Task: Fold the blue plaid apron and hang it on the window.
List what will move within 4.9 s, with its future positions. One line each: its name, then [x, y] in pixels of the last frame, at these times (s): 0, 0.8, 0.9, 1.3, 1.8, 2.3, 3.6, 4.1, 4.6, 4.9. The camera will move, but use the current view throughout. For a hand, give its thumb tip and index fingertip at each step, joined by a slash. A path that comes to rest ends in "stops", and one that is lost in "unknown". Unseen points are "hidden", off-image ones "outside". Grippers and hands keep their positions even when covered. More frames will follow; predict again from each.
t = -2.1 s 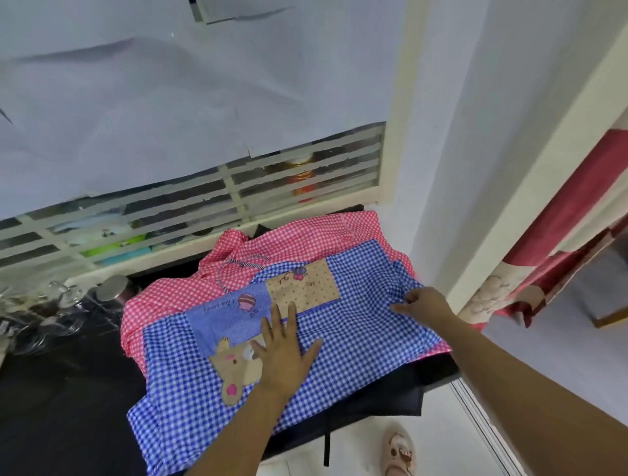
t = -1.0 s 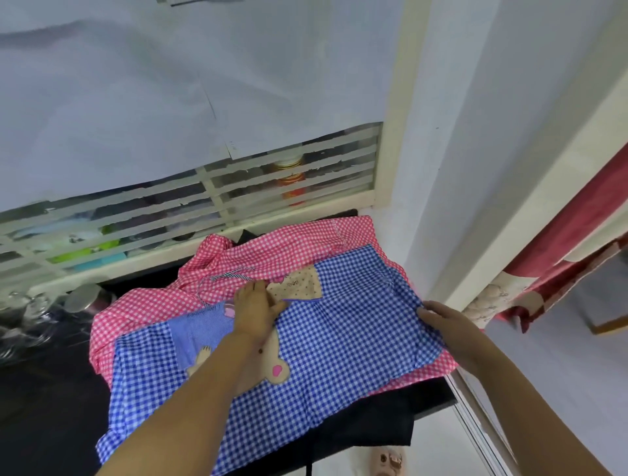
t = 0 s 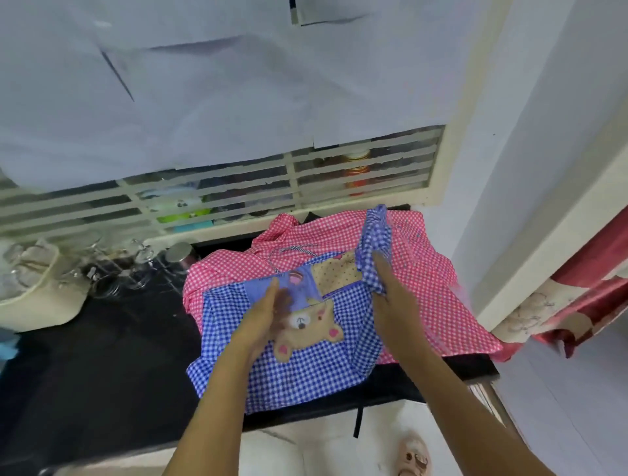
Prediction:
blue plaid apron: [294, 334] [264, 344] [269, 344] [274, 339] [284, 344] [343, 356] [391, 343] [375, 336] [367, 352] [346, 361]
left hand: [275, 281]/[293, 295] [227, 342]/[228, 350] [229, 346]/[222, 347] [241, 373]/[233, 346] [232, 397]/[231, 393] [305, 419]/[302, 344] [397, 323]/[405, 312] [377, 331]/[373, 302] [361, 350]/[357, 316] [341, 435]/[352, 379]
right hand: [373, 282]/[371, 246] [260, 380]/[254, 336] [287, 390]/[280, 339] [270, 396]/[280, 352] outside/[237, 384] [371, 400]/[348, 383] [425, 338]/[433, 367] [409, 337]/[424, 316] [392, 338]/[396, 337] [377, 383]/[371, 384]

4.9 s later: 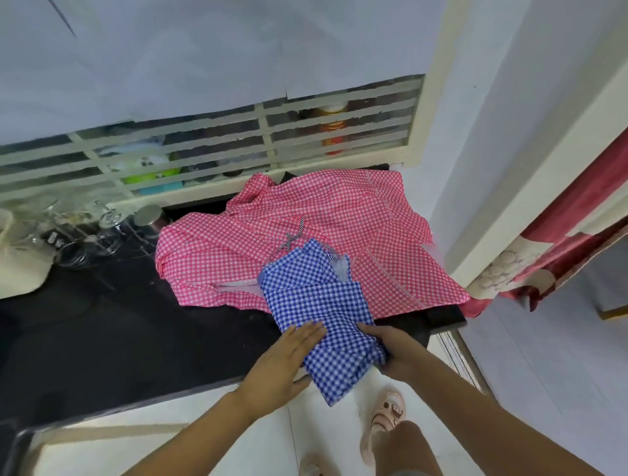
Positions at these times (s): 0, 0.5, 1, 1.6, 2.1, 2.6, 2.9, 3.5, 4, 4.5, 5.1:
blue plaid apron: [322, 314] [314, 332] [311, 312] [306, 306] [309, 307] [309, 286] [316, 279] [322, 253] [324, 239] [338, 237] [312, 182]
left hand: [317, 381]/[328, 330] [313, 391]/[323, 360] [305, 342]/[302, 358] [297, 317]/[287, 318] [293, 312]/[296, 294] [294, 278]/[288, 276] [320, 304]/[314, 293] [298, 258]/[304, 246] [319, 255]/[324, 244] [328, 222]/[335, 225] [312, 171]/[316, 173]
right hand: [352, 333]/[346, 335] [340, 430]/[319, 362] [331, 338]/[333, 342] [325, 339]/[322, 306] [340, 338]/[325, 314] [328, 274]/[330, 285] [331, 270]/[335, 279] [350, 242]/[344, 246] [327, 227]/[325, 213] [346, 211]/[342, 213] [440, 139]/[412, 142]

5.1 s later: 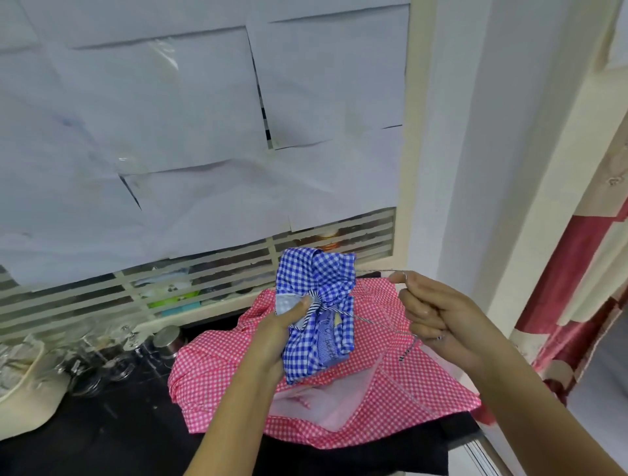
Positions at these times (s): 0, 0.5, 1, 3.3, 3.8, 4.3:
blue plaid apron: [317, 312] [363, 296] [392, 341] hidden [353, 282] [375, 310]
left hand: [317, 302]/[319, 300] [353, 286]/[352, 285] [391, 328]/[377, 328] unknown
right hand: [404, 282]/[386, 281] [421, 280]/[389, 261] [420, 293]/[385, 293] unknown

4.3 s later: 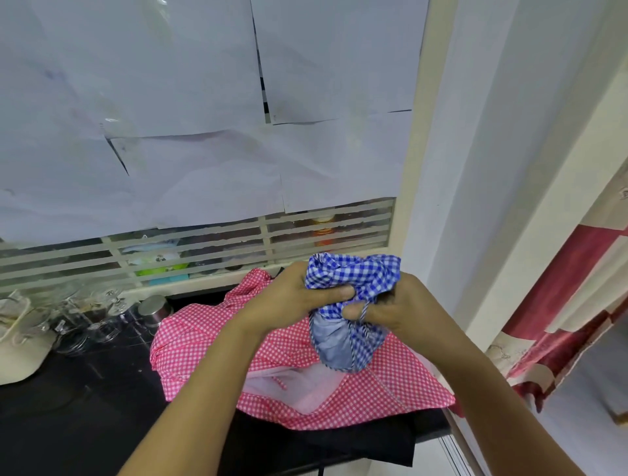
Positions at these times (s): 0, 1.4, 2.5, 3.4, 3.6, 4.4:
blue plaid apron: [351, 306] [347, 316] [370, 277] [382, 300] [379, 299] [392, 298]
left hand: [353, 288]/[362, 271] [345, 292]/[342, 290] [335, 251]/[344, 254] [341, 290]/[354, 272] [346, 273]/[356, 269] [360, 290]/[361, 280]
right hand: [338, 308]/[336, 278] [331, 295]/[337, 289] [368, 287]/[359, 264] [364, 307]/[371, 293] [376, 296]/[366, 279] [383, 292]/[387, 272]

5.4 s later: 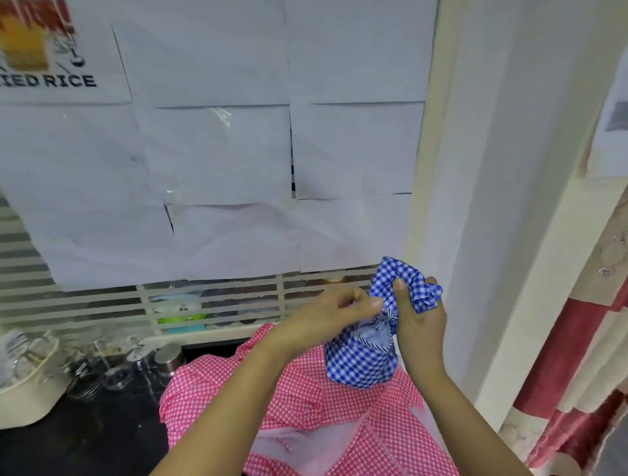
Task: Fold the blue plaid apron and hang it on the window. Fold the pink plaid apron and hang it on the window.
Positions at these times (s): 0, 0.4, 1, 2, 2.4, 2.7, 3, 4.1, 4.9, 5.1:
blue plaid apron: [378, 324] [334, 292] [253, 194] [282, 121] [289, 100] [287, 111] [287, 112] outside outside outside
left hand: [387, 305]/[373, 314] [332, 334]/[331, 276] [246, 199]/[231, 207] [278, 133]/[266, 107] [271, 138]/[265, 113] [271, 142]/[274, 122] [279, 101]/[281, 102] outside outside [244, 98]/[233, 105]
right hand: [400, 278]/[400, 290] [356, 249]/[351, 260] [242, 164]/[265, 127] [279, 115]/[293, 102] [279, 110]/[282, 115] [277, 101]/[283, 118] [289, 74]/[275, 73] outside outside [260, 58]/[270, 72]

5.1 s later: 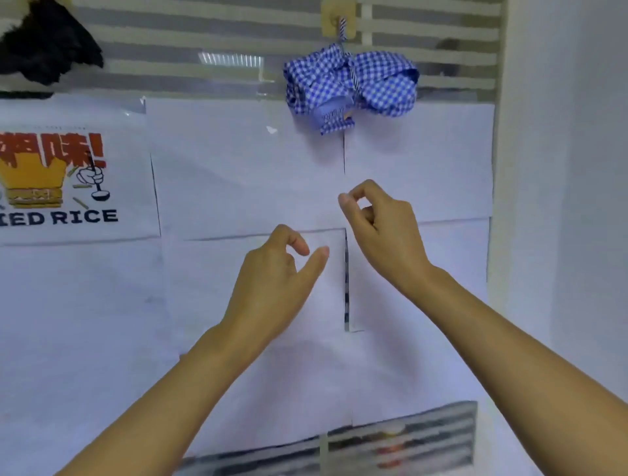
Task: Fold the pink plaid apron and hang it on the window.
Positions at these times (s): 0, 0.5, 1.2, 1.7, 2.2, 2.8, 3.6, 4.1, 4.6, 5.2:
left hand: [327, 243]/[309, 250] outside outside outside outside outside unknown
right hand: [343, 193]/[348, 205] outside outside outside outside outside unknown

